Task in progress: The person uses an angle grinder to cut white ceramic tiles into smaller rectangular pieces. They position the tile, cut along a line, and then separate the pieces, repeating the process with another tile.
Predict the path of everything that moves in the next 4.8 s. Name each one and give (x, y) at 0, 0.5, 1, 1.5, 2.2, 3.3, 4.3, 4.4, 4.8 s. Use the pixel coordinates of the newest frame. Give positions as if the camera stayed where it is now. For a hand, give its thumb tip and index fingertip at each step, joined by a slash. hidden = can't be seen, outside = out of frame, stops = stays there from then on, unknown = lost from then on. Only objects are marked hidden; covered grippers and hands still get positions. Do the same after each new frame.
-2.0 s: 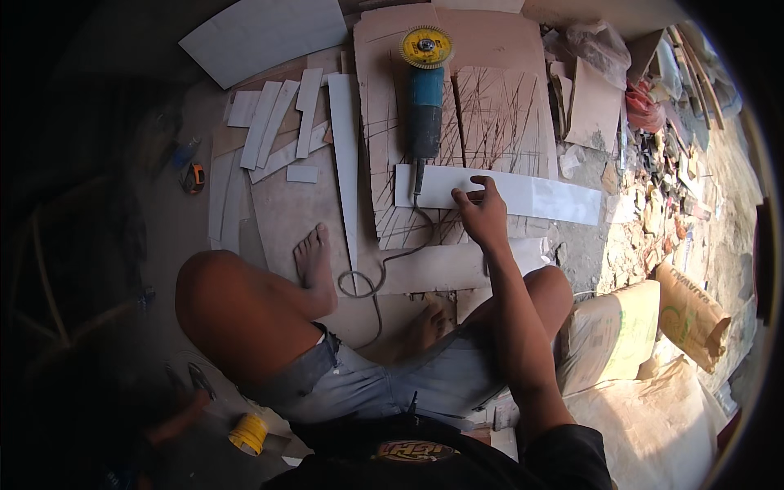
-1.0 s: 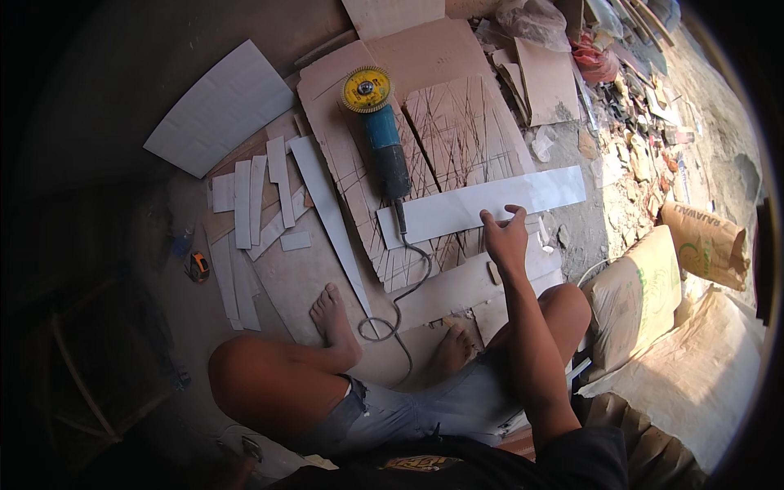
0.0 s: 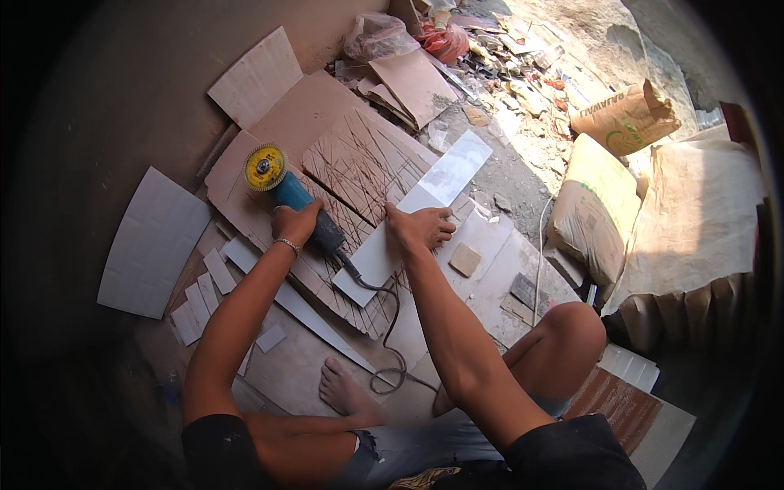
teal angle grinder: (298, 202) (291, 212) (286, 210) (285, 209) (300, 204) (313, 201) (469, 209) (485, 213) (484, 213)
long white tile strip: (414, 216) (494, 188) (561, 256) (577, 338) hidden hidden hidden hidden hidden
large white brick-pattern tile: (151, 245) (151, 245) (151, 245) (151, 245) (151, 245) (158, 248) (237, 227) (273, 227) (338, 228)
left hand: (321, 201)/(295, 216) (309, 211)/(279, 224) (299, 216)/(275, 220) (295, 229)/(288, 237) (276, 282)/(268, 278) (120, 300)/(129, 297) (147, 258)/(169, 253) (178, 242)/(203, 241) (250, 222)/(267, 233)
right hand: (391, 210)/(454, 217) (465, 187)/(511, 172) (531, 275)/(562, 247) (552, 353)/(577, 343) (559, 266)/(572, 255) (304, 224)/(330, 194) (449, 225)/(469, 224) (464, 227)/(481, 226) (469, 228)/(482, 228)

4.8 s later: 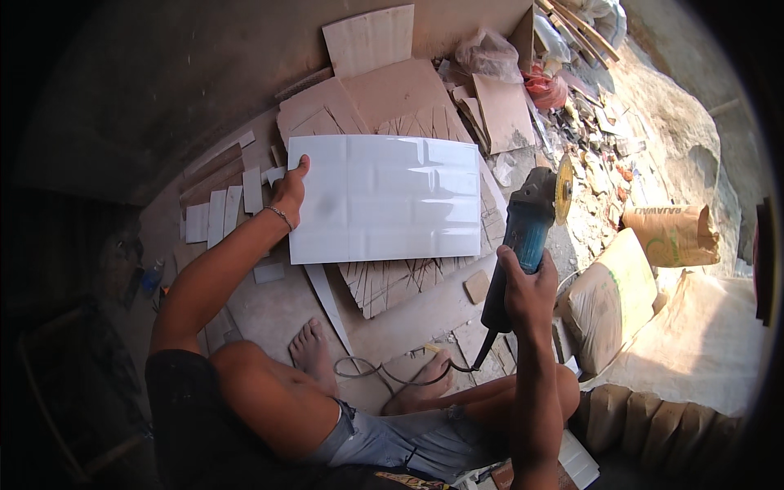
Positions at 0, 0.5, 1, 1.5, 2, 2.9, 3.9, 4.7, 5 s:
teal angle grinder: (524, 243) (526, 265) (504, 291) (509, 294) (512, 292) (503, 283) stops
left hand: (309, 154)/(316, 173) (307, 172)/(317, 184) (304, 186)/(307, 199) (300, 212)/(302, 220) (295, 267)/(291, 274) (298, 472)/(296, 475) (305, 483)/(301, 487) (276, 460)/(270, 465) (264, 448)/(257, 452)
right hand: (506, 249)/(516, 256) (508, 266)/(524, 281) (487, 287)/(504, 304) (492, 293)/(515, 303) (490, 295)/(514, 310) (481, 292)/(507, 298) (477, 292)/(503, 294) (476, 293)/(501, 298) (477, 297)/(501, 303)

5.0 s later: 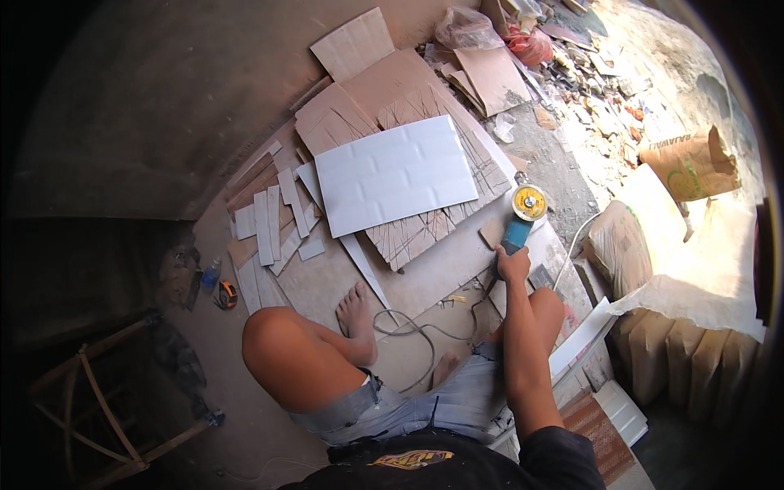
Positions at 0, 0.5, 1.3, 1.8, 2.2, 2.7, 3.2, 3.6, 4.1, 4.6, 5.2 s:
teal angle grinder: (517, 233) (525, 232) (510, 225) (510, 225) (510, 225) (523, 231) (422, 198) (338, 194) (338, 205) (341, 203) (359, 191)
large white brick-pattern tile: (396, 174) (396, 174) (392, 181) (391, 194) (390, 186) stops
left hand: (314, 404)/(307, 408) (331, 226)/(322, 236) (329, 185)/(328, 198) (331, 197)/(333, 200) (331, 186)/(330, 190) (371, 215)/(366, 211) (434, 280)/(448, 258) (391, 258)/(379, 233) (394, 260)/(380, 238) (403, 260)/(383, 237) (404, 261)/(396, 234)
right hand: (495, 245)/(520, 249) (510, 244)/(540, 248) (453, 182)/(481, 182) (453, 204)/(477, 207) (456, 198)/(474, 202) (511, 243)/(532, 251) (411, 230)/(420, 213) (330, 214)/(356, 195) (329, 223)/(358, 215) (331, 219)/(364, 213) (350, 220)/(373, 207)

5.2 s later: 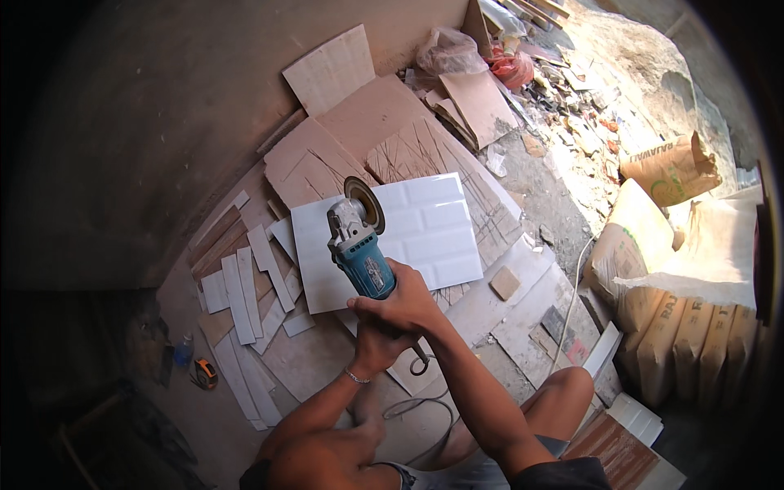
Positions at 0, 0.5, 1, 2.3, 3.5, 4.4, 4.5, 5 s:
teal angle grinder: (365, 263) (397, 212) (397, 200) stops
left hand: (420, 335)/(404, 303) (365, 226)/(369, 232) (409, 207)/(396, 210) (405, 204)/(394, 207) stops
right hand: (355, 299)/(379, 277) (380, 241)/(407, 230) (382, 223)/(405, 218) (375, 219)/(400, 220) (382, 223)/(398, 220) stops

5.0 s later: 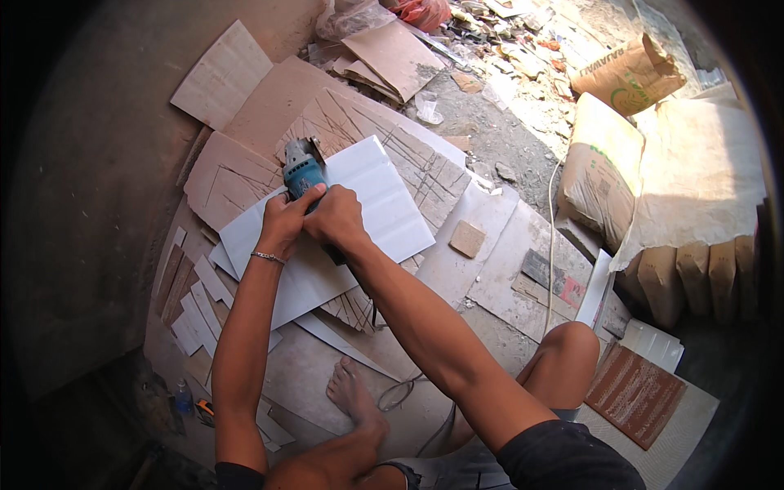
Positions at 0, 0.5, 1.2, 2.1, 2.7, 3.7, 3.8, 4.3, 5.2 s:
right hand: (309, 216)/(327, 207) (310, 215)/(327, 209) (312, 218)/(328, 210) (303, 218)/(332, 213) (312, 222)/(330, 213) (315, 225)/(332, 216) (315, 225)/(332, 216) stops

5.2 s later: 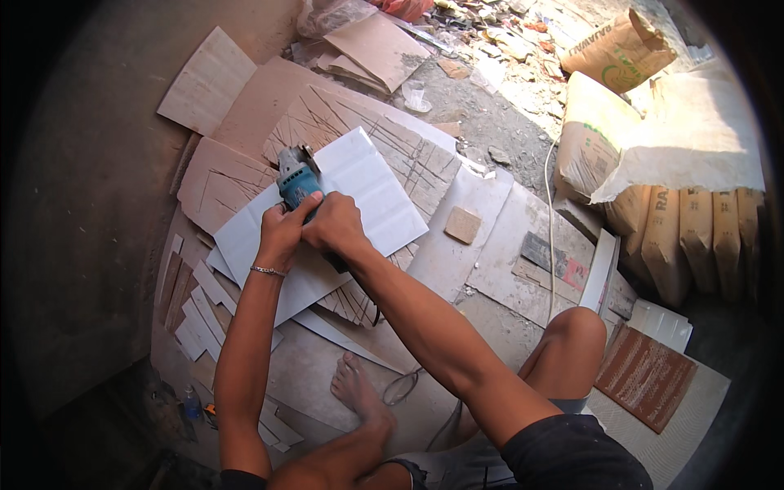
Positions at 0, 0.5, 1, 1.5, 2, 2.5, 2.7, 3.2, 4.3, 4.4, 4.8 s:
right hand: (306, 226)/(327, 216) (310, 227)/(327, 217) (310, 228)/(327, 218) (309, 229)/(328, 218) (306, 230)/(330, 222) (305, 230)/(332, 221) (306, 230)/(331, 223) (308, 232)/(332, 225) (318, 240)/(332, 230) stops

